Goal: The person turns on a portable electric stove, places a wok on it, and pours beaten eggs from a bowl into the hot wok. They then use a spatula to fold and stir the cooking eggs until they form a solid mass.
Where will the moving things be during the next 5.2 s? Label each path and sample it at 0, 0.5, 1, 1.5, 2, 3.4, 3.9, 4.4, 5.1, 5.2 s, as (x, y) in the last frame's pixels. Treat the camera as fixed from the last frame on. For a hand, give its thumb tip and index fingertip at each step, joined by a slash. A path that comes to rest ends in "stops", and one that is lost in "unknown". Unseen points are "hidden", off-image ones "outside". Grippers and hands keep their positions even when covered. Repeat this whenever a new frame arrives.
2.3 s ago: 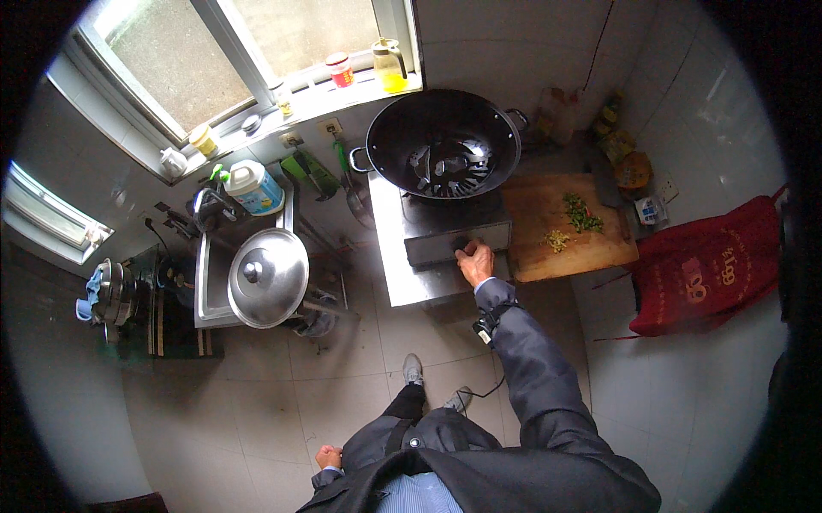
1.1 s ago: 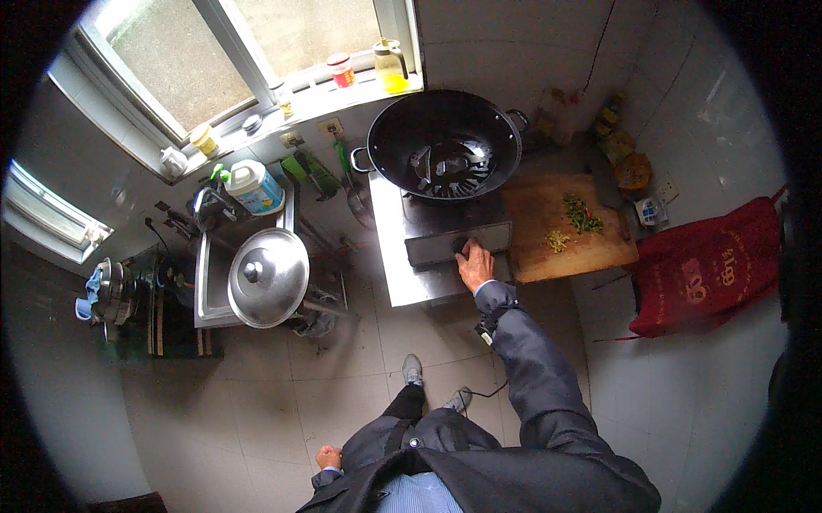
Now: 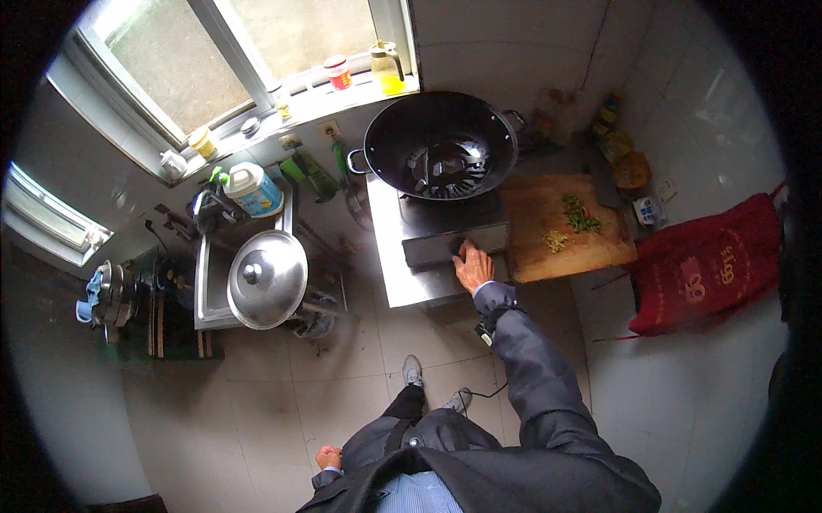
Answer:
right hand: (455, 256)/(462, 253) (463, 330)/(467, 324) (509, 408)/(506, 409) (505, 403)/(504, 404) stops

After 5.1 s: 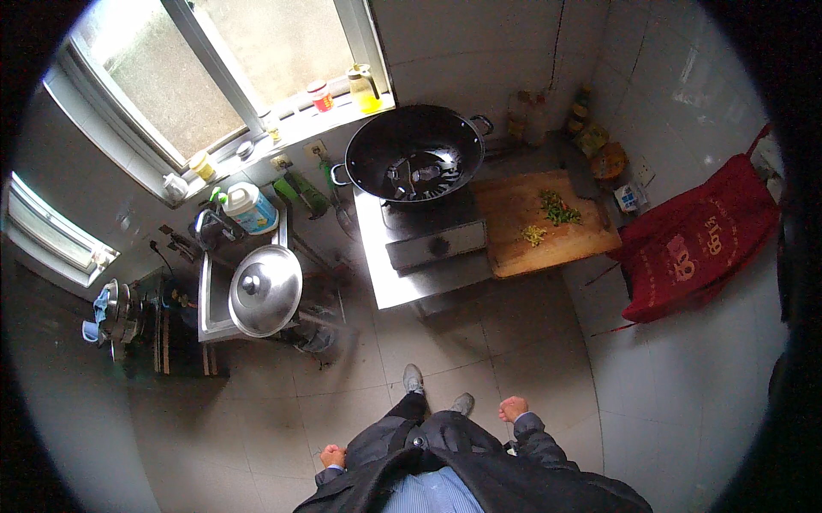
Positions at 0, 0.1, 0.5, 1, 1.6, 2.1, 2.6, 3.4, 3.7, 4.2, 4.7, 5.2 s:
left hand: (343, 447)/(338, 449) (343, 447)/(338, 449) (342, 447)/(338, 449) (342, 447)/(338, 449) (343, 448)/(339, 450) (343, 448)/(339, 450) (343, 448)/(339, 449) (343, 446)/(339, 448) (345, 445)/(339, 447) (332, 379)/(326, 380) (317, 232)/(324, 231) (330, 187)/(340, 192)
right hand: (500, 404)/(500, 405) (500, 404)/(499, 406) (500, 404)/(499, 406) (501, 404)/(499, 404) (503, 404)/(500, 404) (504, 405)/(500, 403) (502, 405)/(500, 402) (505, 403)/(502, 403) (507, 405)/(503, 404) (513, 411)/(511, 410) (544, 337)/(541, 340) (511, 147)/(518, 144)

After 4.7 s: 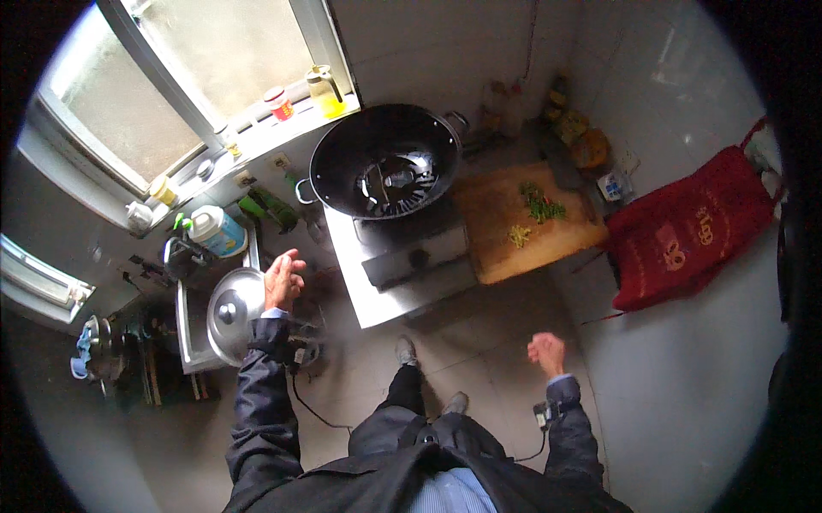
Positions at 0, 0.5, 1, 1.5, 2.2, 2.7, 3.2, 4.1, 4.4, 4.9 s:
black two-handled wok: (385, 162) (385, 162) (385, 165) (379, 165) (372, 150) (380, 159) (376, 165) (383, 167) (376, 165) (376, 165)
left hand: (287, 256)/(295, 252) (296, 204)/(307, 207) (298, 198)/(307, 202) (295, 222)/(305, 224) (281, 196)/(284, 195) (269, 165)/(278, 168) (271, 192)/(279, 194) (293, 213)/(300, 215) (282, 234)/(290, 236) (328, 381)/(331, 377)
right hand: (535, 337)/(532, 340) (489, 145)/(496, 140) (480, 135)/(481, 136) (461, 111)/(462, 112) (468, 140)/(472, 137) (468, 150)/(467, 151) (463, 140)/(462, 142) (468, 138)/(472, 136) (489, 140)/(485, 149) (431, 291)/(436, 294)

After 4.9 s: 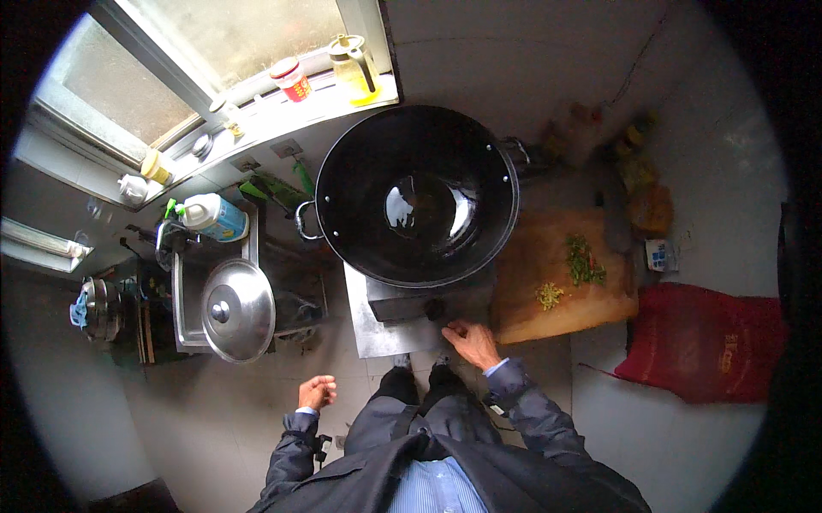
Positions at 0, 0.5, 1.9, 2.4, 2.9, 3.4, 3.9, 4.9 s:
black stove knob: (434, 309) (441, 302) (469, 252) stops
left hand: (327, 384)/(330, 379) (319, 418)/(321, 415) (316, 395)/(321, 394) (406, 389)/(405, 389) (528, 466)/(522, 465) outside outside outside
right hand: (446, 330)/(451, 329) (435, 317)/(450, 312) (467, 467)/(469, 471) outside outside outside outside outside

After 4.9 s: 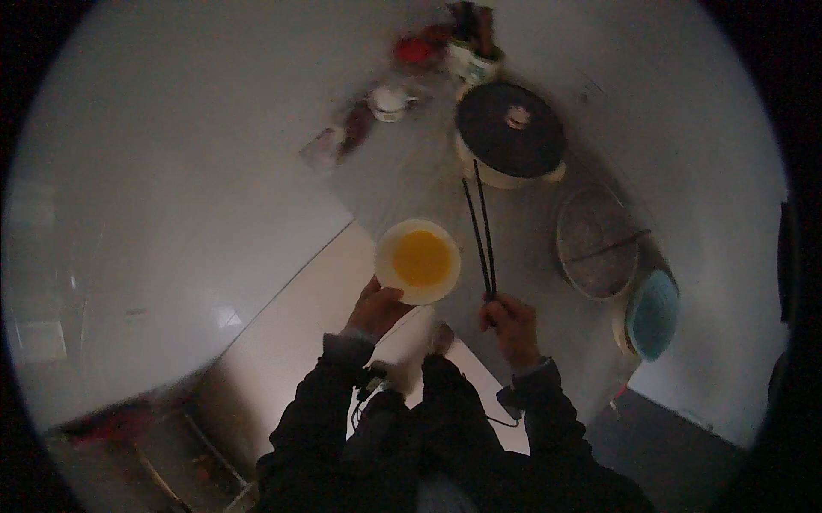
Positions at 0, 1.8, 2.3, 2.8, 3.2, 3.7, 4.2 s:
white bowl of beaten eggs: (417, 262) (218, 510) outside (174, 509) (167, 501) (165, 501) (160, 509)
pair of black chopsticks: (482, 233) (160, 429) (138, 449) (138, 453) (150, 446) (152, 446) (144, 457)
left hand: (400, 292)/(402, 262) (239, 509)/(241, 505) outside (183, 512)/(192, 510) (173, 504)/(183, 502) (171, 505)/(182, 503) outside/(179, 509)
right hand: (491, 303)/(481, 307) (168, 420)/(172, 420) (141, 438)/(144, 436) (133, 437)/(135, 436) (142, 431)/(143, 429) (143, 431)/(142, 431) (135, 436)/(136, 434)

